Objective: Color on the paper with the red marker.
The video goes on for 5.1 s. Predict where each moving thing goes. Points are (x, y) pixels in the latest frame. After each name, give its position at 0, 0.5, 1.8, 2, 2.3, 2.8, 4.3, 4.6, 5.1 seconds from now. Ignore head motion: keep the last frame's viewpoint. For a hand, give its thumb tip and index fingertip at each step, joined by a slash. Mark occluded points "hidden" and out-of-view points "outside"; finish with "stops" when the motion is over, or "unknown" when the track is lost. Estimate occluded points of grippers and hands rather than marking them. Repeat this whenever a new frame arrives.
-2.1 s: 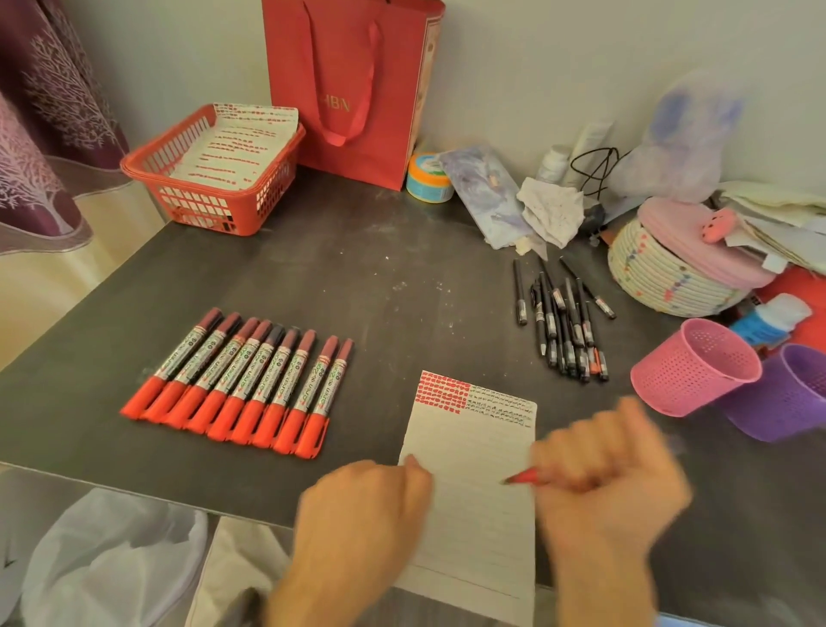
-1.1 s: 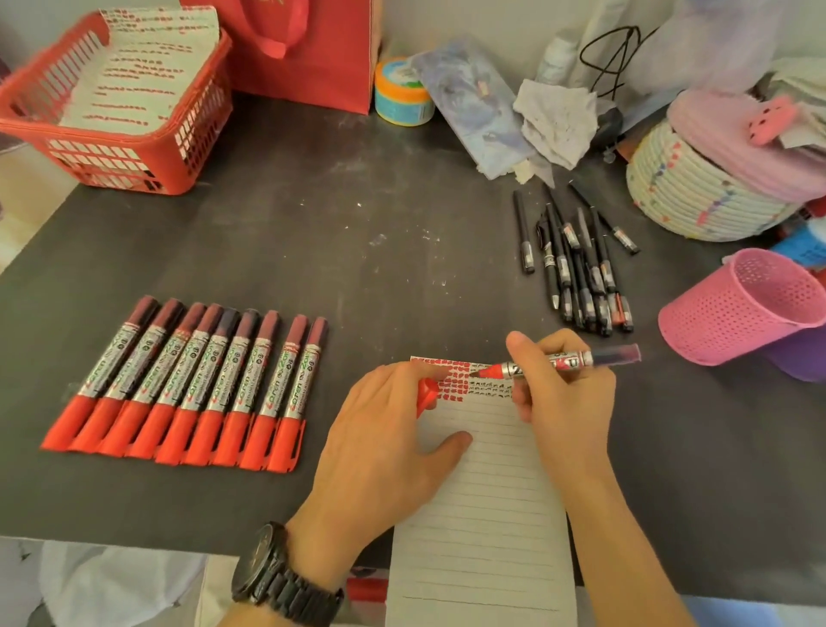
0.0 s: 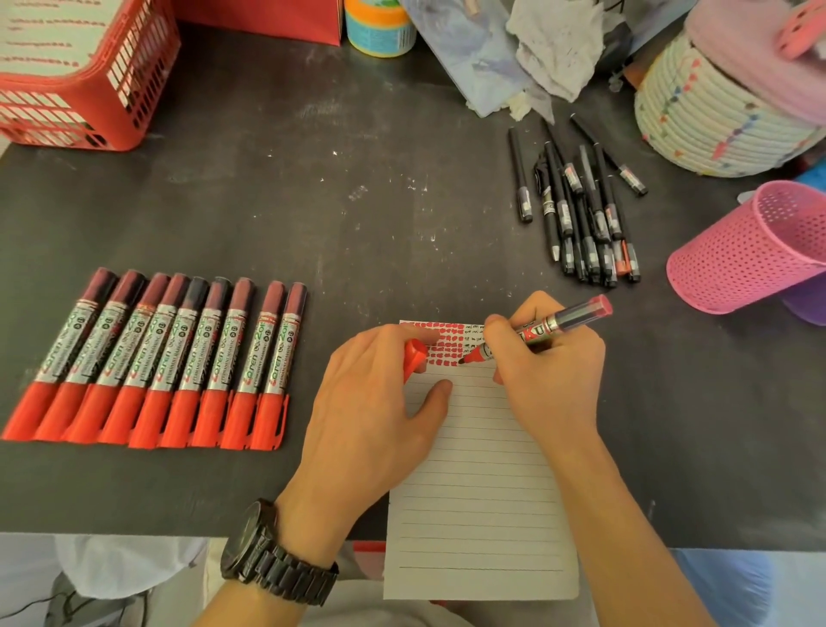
red marker: (538, 332) (539, 331) (574, 319) (600, 324) (599, 389) (589, 549) (500, 544) (470, 460) (415, 420)
red marker cap: (414, 358) (413, 358) (415, 362) (415, 357) (395, 375) (373, 491) (416, 507) (400, 400) (375, 375)
left hand: (450, 383)/(431, 337) (450, 384)/(429, 339) (453, 387)/(441, 346) (443, 383)/(438, 336) (432, 375)/(418, 383) (407, 515)/(406, 474) (445, 524)/(459, 493) (375, 366)/(401, 268) (312, 206)/(295, 328)
right hand: (497, 313)/(508, 344) (496, 314)/(508, 341) (542, 277)/(546, 324) (575, 275)/(552, 289) (624, 390)/(559, 368) (615, 533)/(576, 548) (522, 558)/(487, 529) (503, 482)/(450, 463) (437, 443)/(408, 412)

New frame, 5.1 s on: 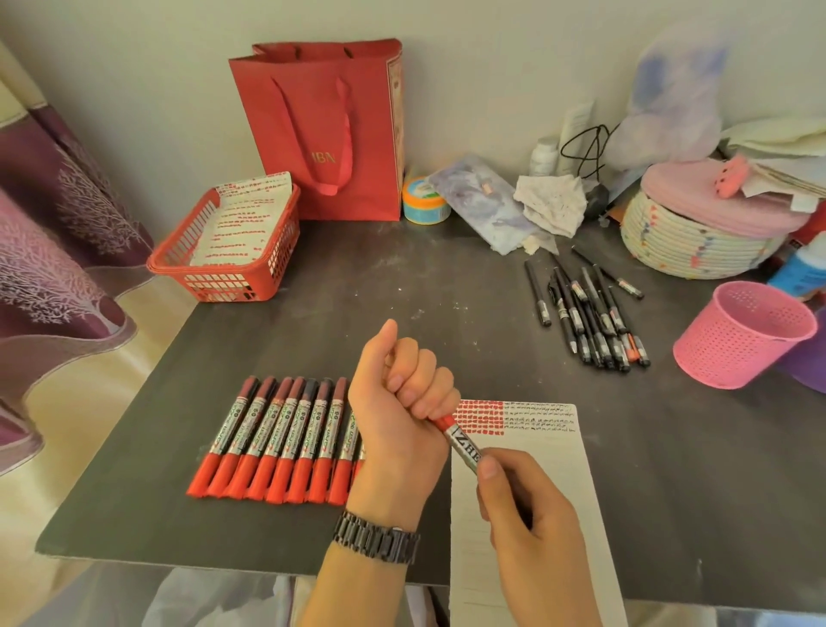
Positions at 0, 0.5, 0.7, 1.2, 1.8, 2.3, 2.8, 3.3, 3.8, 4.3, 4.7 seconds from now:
red marker: (470, 452) (476, 467) (482, 471) (475, 479) (385, 480) (185, 422) (202, 432) stops
red marker cap: (443, 420) (452, 437) (458, 440) (453, 450) (319, 496) (241, 483) (184, 474) (175, 487) (183, 476) stops
left hand: (403, 324)/(396, 391) (406, 333)/(395, 405) (408, 332)/(397, 407) (400, 335)/(396, 414) (361, 484)/(380, 467) (158, 438)/(172, 437) (181, 450)/(180, 443) (184, 461)/(190, 450) (188, 460)/(188, 451) (341, 414)/(343, 397) (539, 345)/(542, 315)
right hand: (486, 468)/(465, 459) (496, 484)/(471, 473) (505, 485)/(473, 478) (492, 492)/(467, 495) (381, 501)/(370, 460) (324, 504)/(360, 387) (321, 518)/(369, 388) (322, 506)/(366, 391) (321, 506)/(367, 391) (395, 460)/(401, 384) (587, 436)/(568, 447)

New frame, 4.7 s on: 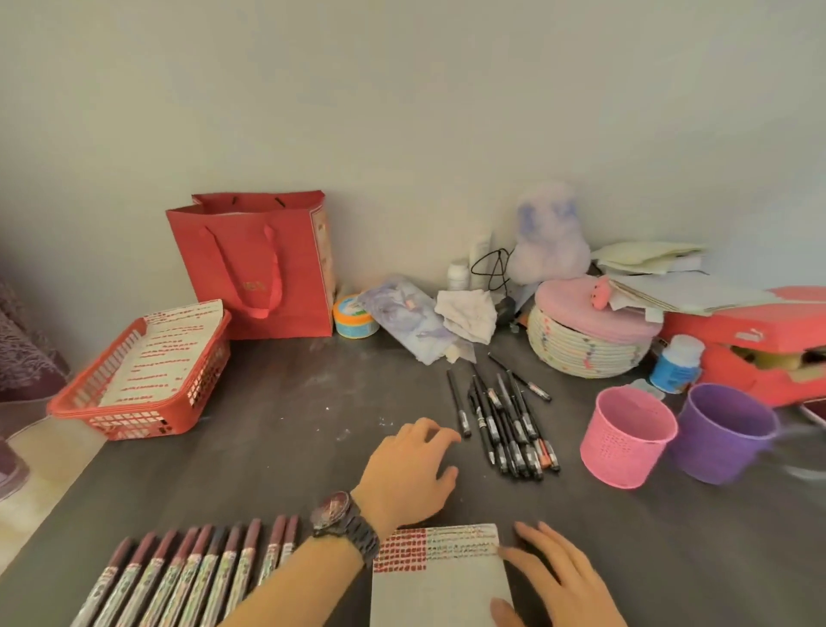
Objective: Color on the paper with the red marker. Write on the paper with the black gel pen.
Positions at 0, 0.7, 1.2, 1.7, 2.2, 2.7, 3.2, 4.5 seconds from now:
black gel pen: (458, 403) (430, 397) (390, 406) (438, 586) outside (562, 517) (516, 510) (499, 534)
gel pen cap: (465, 424) hidden hidden outside outside (402, 618) (401, 558) (397, 553)
left hand: (457, 462)/(459, 429) (449, 425)/(434, 414) (392, 429)/(406, 428) outside/(407, 598) outside (371, 614)/outside (431, 588)/(414, 555) (430, 586)/(411, 547)
right hand: (497, 565)/(491, 574) outside/(498, 588) (482, 606)/(482, 548) (516, 569)/(520, 542) (496, 610)/outside (573, 475)/(569, 512) (484, 486)/(479, 507) (448, 522)/(462, 551)

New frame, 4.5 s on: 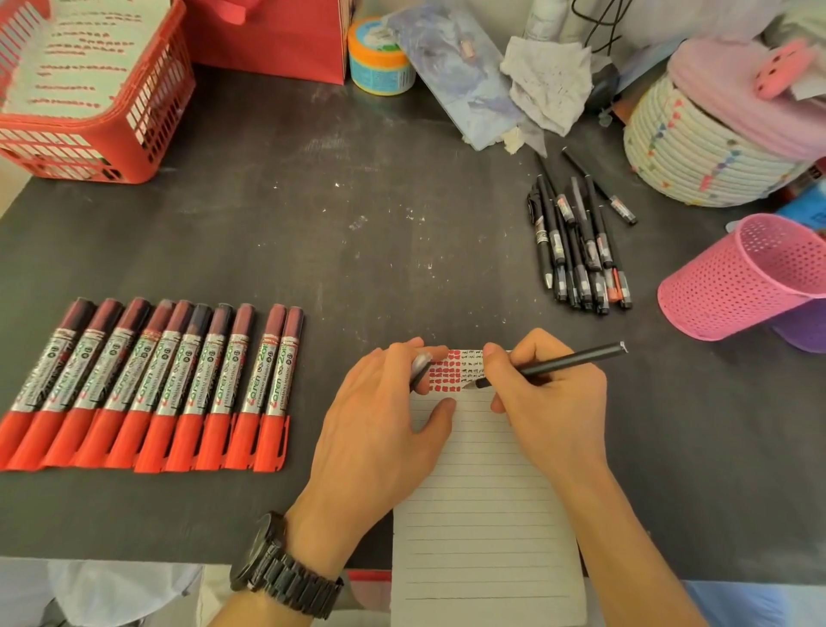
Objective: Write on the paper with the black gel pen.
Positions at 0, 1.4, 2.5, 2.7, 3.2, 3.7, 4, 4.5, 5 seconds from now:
black gel pen: (546, 367) (548, 367) (576, 340) (573, 345) (550, 356) (527, 366) (517, 374) (653, 361) (713, 480)
gel pen cap: (419, 368) (420, 370) (416, 359) (422, 358) (434, 369) (436, 389) (460, 387) (583, 360) (719, 550)
left hand: (456, 406)/(441, 366) (456, 408)/(445, 369) (425, 366)/(437, 352) (429, 367)/(445, 348) (438, 374)/(450, 351) (450, 387)/(456, 355) (453, 390)/(460, 356) (439, 400)/(432, 331) (438, 400)/(424, 326)
right hand: (489, 346)/(502, 379) (491, 347)/(503, 381) (549, 315)/(530, 334) (539, 329)/(521, 339) (523, 341)/(503, 346) (490, 357)/(479, 357) (469, 367)/(469, 360) (599, 321)/(591, 333) (660, 463)/(689, 459)

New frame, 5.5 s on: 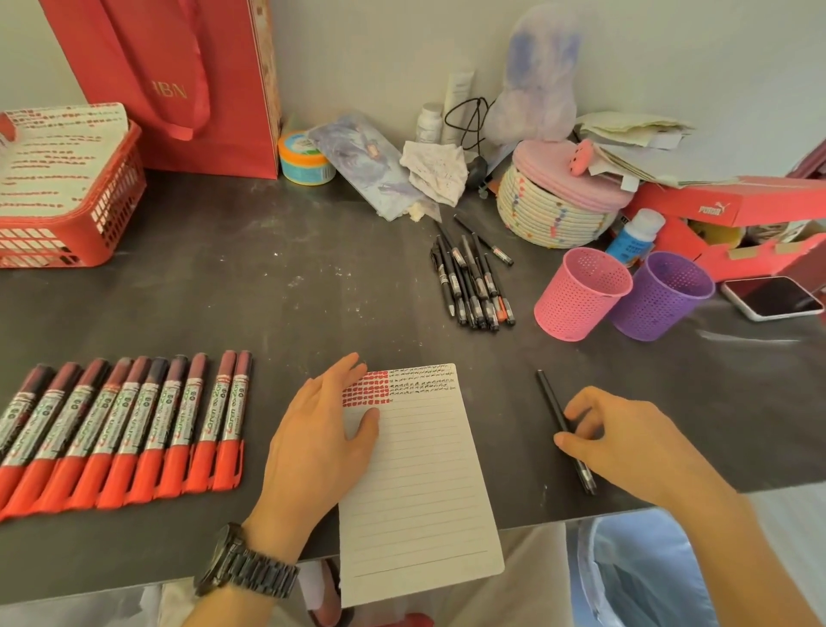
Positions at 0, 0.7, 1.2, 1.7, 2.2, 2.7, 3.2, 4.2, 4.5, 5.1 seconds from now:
black gel pen: hidden hidden hidden (468, 259) (400, 369) (426, 416) (449, 449) (458, 358) (459, 367) (456, 370)
gel pen cap: hidden hidden hidden hidden (421, 403) (374, 431) (387, 479) (360, 383) stops
left hand: (373, 410)/(355, 352) (374, 405)/(376, 367) (374, 401)/(375, 361) (375, 402)/(378, 363) (377, 393)/(384, 375) (393, 428)/(411, 414) (424, 469)/(362, 502) (402, 415)/(376, 361) (402, 416)/(374, 363) (403, 415)/(377, 371)
right hand: (555, 435)/(566, 420) (462, 285)/(471, 280) (449, 274)/(468, 288) (457, 269)/(472, 284) (422, 410)/(422, 415) (426, 411)/(420, 406) (449, 428)/(429, 453) (409, 338)/(423, 364) (419, 362)/(433, 379) (417, 367)/(429, 382)

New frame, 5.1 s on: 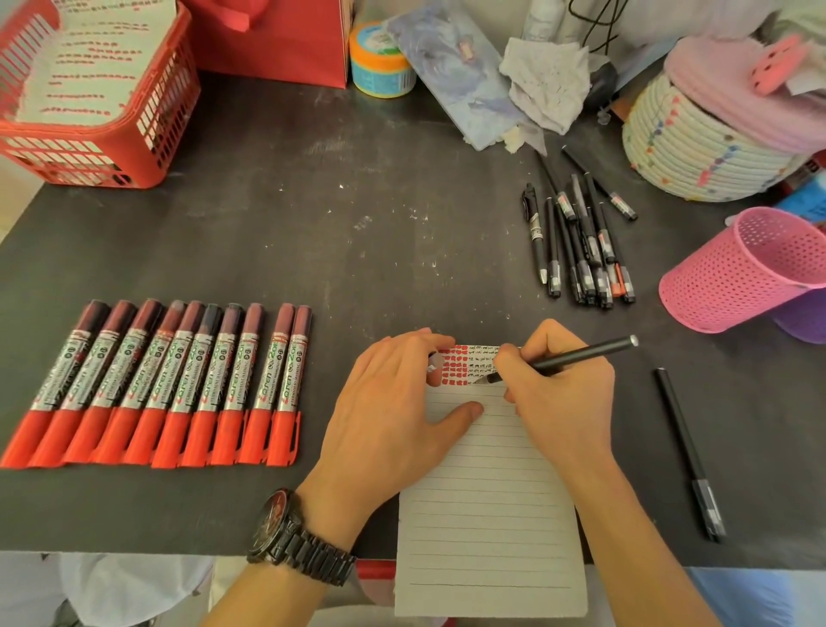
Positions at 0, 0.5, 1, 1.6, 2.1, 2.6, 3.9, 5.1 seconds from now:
black gel pen: (556, 362) (556, 363) (556, 363) (591, 354) (567, 346) (562, 346) (521, 347) (717, 452)
gel pen cap: (434, 362) (433, 363) (432, 363) (425, 354) (436, 346) (430, 351) (455, 358) (723, 509)
left hand: (483, 408)/(456, 351) (481, 408)/(452, 348) (483, 408)/(454, 345) (430, 362)/(455, 337) (435, 356)/(452, 311) (447, 368)/(452, 337) (459, 385)/(464, 336) (454, 399)/(443, 333)
right hand: (504, 349)/(519, 373) (504, 348)/(520, 369) (506, 348)/(521, 370) (533, 311)/(533, 331) (536, 338)/(532, 338) (537, 337)/(528, 341) (492, 348)/(489, 346) (693, 442)/(715, 427)

